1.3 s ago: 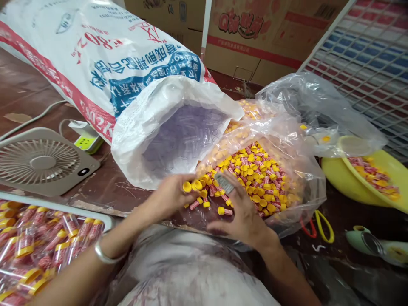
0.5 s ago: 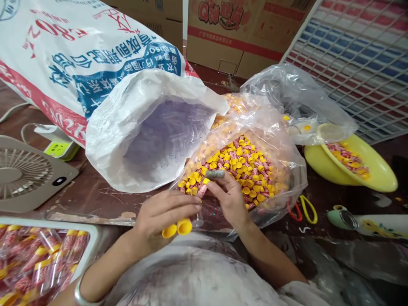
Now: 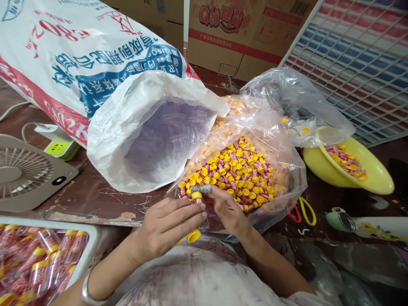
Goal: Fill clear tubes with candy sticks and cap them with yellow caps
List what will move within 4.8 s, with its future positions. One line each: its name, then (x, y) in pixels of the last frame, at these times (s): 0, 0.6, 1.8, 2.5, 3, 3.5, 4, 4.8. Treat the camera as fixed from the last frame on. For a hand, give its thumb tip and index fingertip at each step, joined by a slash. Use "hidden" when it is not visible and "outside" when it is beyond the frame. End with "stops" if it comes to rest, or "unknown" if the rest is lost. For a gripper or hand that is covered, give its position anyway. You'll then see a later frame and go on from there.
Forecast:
bunch of clear tubes with yellow caps: (189, 235) (178, 195) (181, 207) (164, 215) hidden hidden hidden hidden
clear tube with yellow cap: hidden hidden hidden hidden hidden hidden (161, 172) (198, 198)
left hand: (192, 227)/(207, 216) (189, 196)/(192, 185) (194, 224)/(193, 222) (180, 225)/(181, 226) unknown
right hand: (209, 210)/(196, 198) (194, 222)/(202, 184) (205, 199)/(208, 210) (173, 249)/(175, 215) (223, 189)/(223, 188) (220, 185)/(222, 186) (222, 184)/(224, 176) (188, 214)/(196, 189)

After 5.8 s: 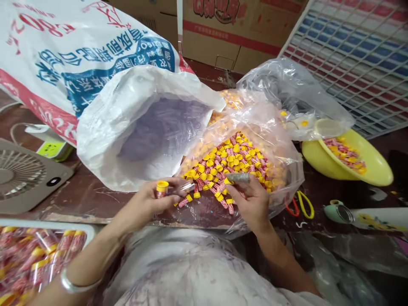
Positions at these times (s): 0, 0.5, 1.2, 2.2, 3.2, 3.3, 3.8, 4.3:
clear tube with yellow cap: (162, 190) (181, 200) (180, 151) (161, 177) (185, 200) (179, 199) (167, 200) (183, 206)
clear tube with yellow cap: (186, 188) (197, 196) hidden (172, 174) (215, 185) (210, 197) hidden hidden
clear tube with yellow cap: hidden hidden hidden (183, 178) (195, 214) (191, 209) (190, 203) (203, 205)
left hand: (182, 195)/(182, 183) (203, 201)/(203, 202) (174, 149)/(180, 152) (187, 180)/(185, 181) (200, 209)/(198, 210) (196, 207)/(195, 207) (185, 204)/(188, 194) (205, 214)/(208, 203)
right hand: (224, 186)/(228, 180) (187, 214)/(197, 186) (229, 186)/(231, 186) (221, 200)/(226, 202) (224, 168)/(223, 165) (216, 175)/(215, 171) (228, 199)/(234, 202) (223, 192)/(226, 187)

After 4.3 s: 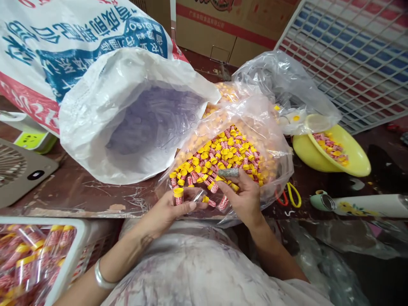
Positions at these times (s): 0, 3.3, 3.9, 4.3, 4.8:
clear tube with yellow cap: (198, 196) (146, 238) (193, 198) (182, 197) (168, 196)
candy stick with yellow cap: hidden (194, 208) (201, 209) (355, 138) hidden
left hand: (200, 204)/(203, 195) (156, 246)/(167, 232) (184, 216)/(202, 207) unknown
right hand: (218, 183)/(221, 179) (197, 203)/(200, 204) (195, 193)/(189, 207) (333, 128)/(328, 131) (312, 133)/(308, 128)

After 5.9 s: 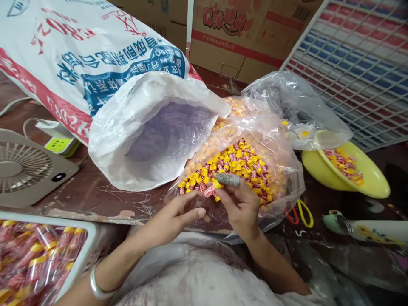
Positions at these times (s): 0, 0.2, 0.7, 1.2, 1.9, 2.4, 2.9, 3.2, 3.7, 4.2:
clear tube with yellow cap: (194, 204) (197, 202) (200, 201) (180, 149) (156, 196) (178, 219) (172, 216) (67, 251) hidden hidden
clear tube with yellow cap: hidden hidden hidden hidden (172, 202) (197, 215) (186, 211) (85, 239) hidden hidden
left hand: (208, 212)/(215, 206) (210, 207)/(214, 204) (216, 206)/(212, 209) (185, 153)/(183, 156) (177, 194)/(169, 194) (200, 222)/(201, 220) (195, 217)/(195, 213) (86, 253)/(96, 240) (64, 264)/(68, 259) (163, 164)/(168, 163)
right hand: (219, 190)/(219, 181) (201, 207)/(198, 192) (190, 213)/(199, 193) (224, 187)/(225, 186) (219, 203)/(222, 201) (204, 217)/(202, 204) (180, 230)/(186, 207) (196, 216)/(200, 187) (202, 206)/(203, 205) (197, 211)/(192, 211)

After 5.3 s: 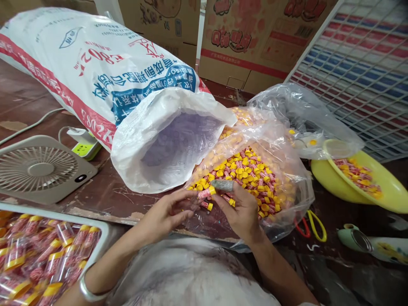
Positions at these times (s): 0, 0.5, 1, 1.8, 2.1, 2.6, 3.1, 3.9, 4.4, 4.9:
clear tube with yellow cap: (193, 201) (201, 200) (175, 172) (192, 205) (182, 183) (178, 161) (180, 210) (164, 217) hidden hidden
clear tube with yellow cap: hidden hidden hidden (205, 202) (189, 180) (190, 193) (190, 208) (175, 214) hidden hidden
clear tube with yellow cap: hidden hidden hidden hidden hidden hidden (200, 211) (184, 215) hidden hidden
left hand: (197, 211)/(202, 196) (213, 208)/(210, 204) (175, 175)/(177, 175) (210, 210)/(209, 212) (188, 187)/(190, 185) (177, 163)/(175, 164) (196, 215)/(197, 210) (185, 230)/(184, 224) unknown
right hand: (216, 195)/(215, 188) (194, 218)/(202, 191) (214, 207)/(215, 208) (193, 219)/(204, 199) (207, 206)/(216, 187) (217, 200)/(218, 198) (219, 206)/(222, 202) (184, 249)/(190, 209) (248, 222)/(254, 206) (240, 200)/(239, 200)

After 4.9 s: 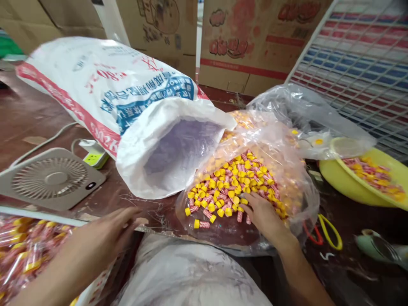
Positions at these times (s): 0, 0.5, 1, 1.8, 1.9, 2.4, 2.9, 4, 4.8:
clear tube with yellow cap: hidden hidden (192, 209) (182, 166) (184, 161) (175, 192) (185, 206) (180, 163) (191, 229)
clear tube with yellow cap: hidden hidden hidden hidden hidden (187, 190) (200, 205) (188, 159) (202, 223)
left hand: (137, 220)/(141, 214) (186, 168)/(182, 166) (200, 218)/(198, 205) (184, 170)/(186, 169) (187, 165)/(186, 167) (193, 195)/(193, 194) (202, 209)/(203, 210) (191, 165)/(189, 161) (208, 232)/(203, 229)
right hand: (242, 203)/(240, 203) (244, 199)/(248, 203) (212, 201)/(214, 195) (205, 215)/(205, 212) (200, 226)/(200, 225) (218, 196)/(221, 189) (189, 230)/(201, 195) (241, 211)/(245, 207) (229, 219)/(234, 213)

